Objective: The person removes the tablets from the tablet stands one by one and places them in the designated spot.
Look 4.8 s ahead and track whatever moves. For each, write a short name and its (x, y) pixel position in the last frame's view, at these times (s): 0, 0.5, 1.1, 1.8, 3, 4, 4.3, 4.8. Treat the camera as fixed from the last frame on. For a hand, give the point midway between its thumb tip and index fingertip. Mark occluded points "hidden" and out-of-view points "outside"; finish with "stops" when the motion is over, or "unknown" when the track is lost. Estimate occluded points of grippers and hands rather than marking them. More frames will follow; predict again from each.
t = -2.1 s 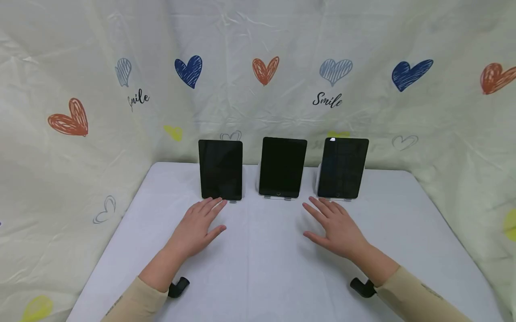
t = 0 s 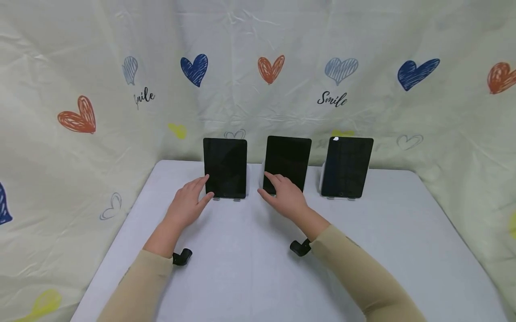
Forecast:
black tablet: (226, 168) (226, 168) (226, 168) (224, 169) (223, 173) (219, 200) (219, 212) (219, 228)
left hand: (217, 185) (212, 176) (211, 166) (210, 165) (206, 170) (202, 190) (203, 200) (205, 217)
right hand: (269, 182) (262, 175) (253, 166) (251, 166) (251, 168) (248, 192) (248, 204) (248, 221)

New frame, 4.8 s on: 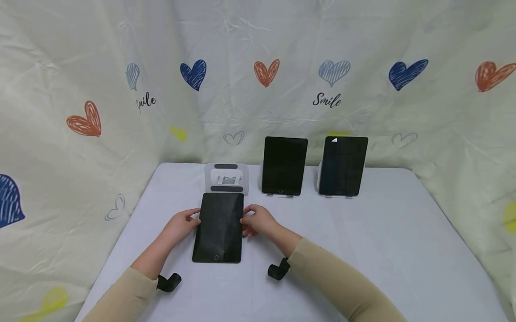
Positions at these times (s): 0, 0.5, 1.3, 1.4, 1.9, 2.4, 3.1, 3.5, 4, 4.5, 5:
left hand: (206, 217) (206, 222) (206, 223) (206, 222) (214, 208) (233, 196) (251, 183) (262, 175) (269, 162) stops
right hand: (247, 219) (248, 226) (248, 226) (248, 225) (258, 216) (280, 203) (306, 185) (310, 175) (311, 162) stops

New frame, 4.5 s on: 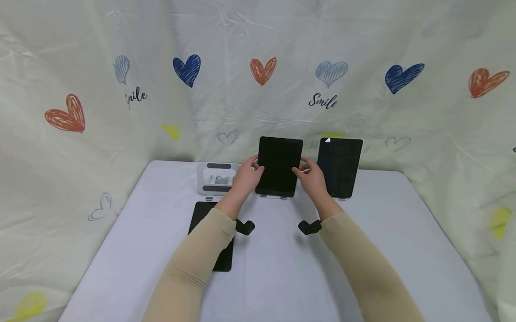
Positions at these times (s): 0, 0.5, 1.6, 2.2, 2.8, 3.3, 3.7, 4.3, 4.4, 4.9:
black tablet: (279, 166) (279, 168) (280, 171) (279, 183) (274, 208) (275, 224) (276, 234) stops
left hand: (268, 160) (265, 162) (267, 163) (265, 173) (259, 195) (260, 215) (261, 225) (262, 225) (261, 224) (269, 210)
right hand: (304, 162) (305, 164) (309, 165) (308, 177) (304, 197) (303, 213) (302, 223) (304, 225) (304, 224) (315, 214)

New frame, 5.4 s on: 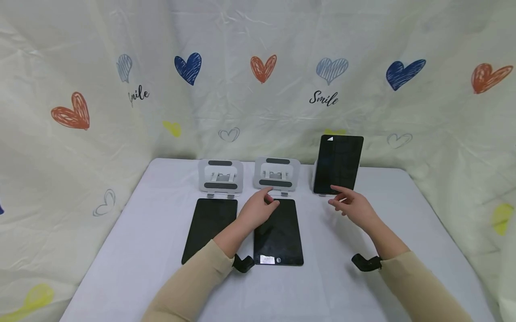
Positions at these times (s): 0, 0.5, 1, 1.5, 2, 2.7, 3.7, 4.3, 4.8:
black tablet: (338, 165) (338, 165) (338, 165) (338, 165) (339, 165) (342, 167) (347, 186) (346, 210) (350, 226)
left hand: (283, 194) (302, 179) (323, 168) (328, 160) (329, 160) (329, 159) (332, 176) (330, 199) (334, 216)
right hand: (337, 195) (361, 177) (368, 164) (368, 161) (367, 161) (371, 162) (376, 179) (375, 201) (377, 220)

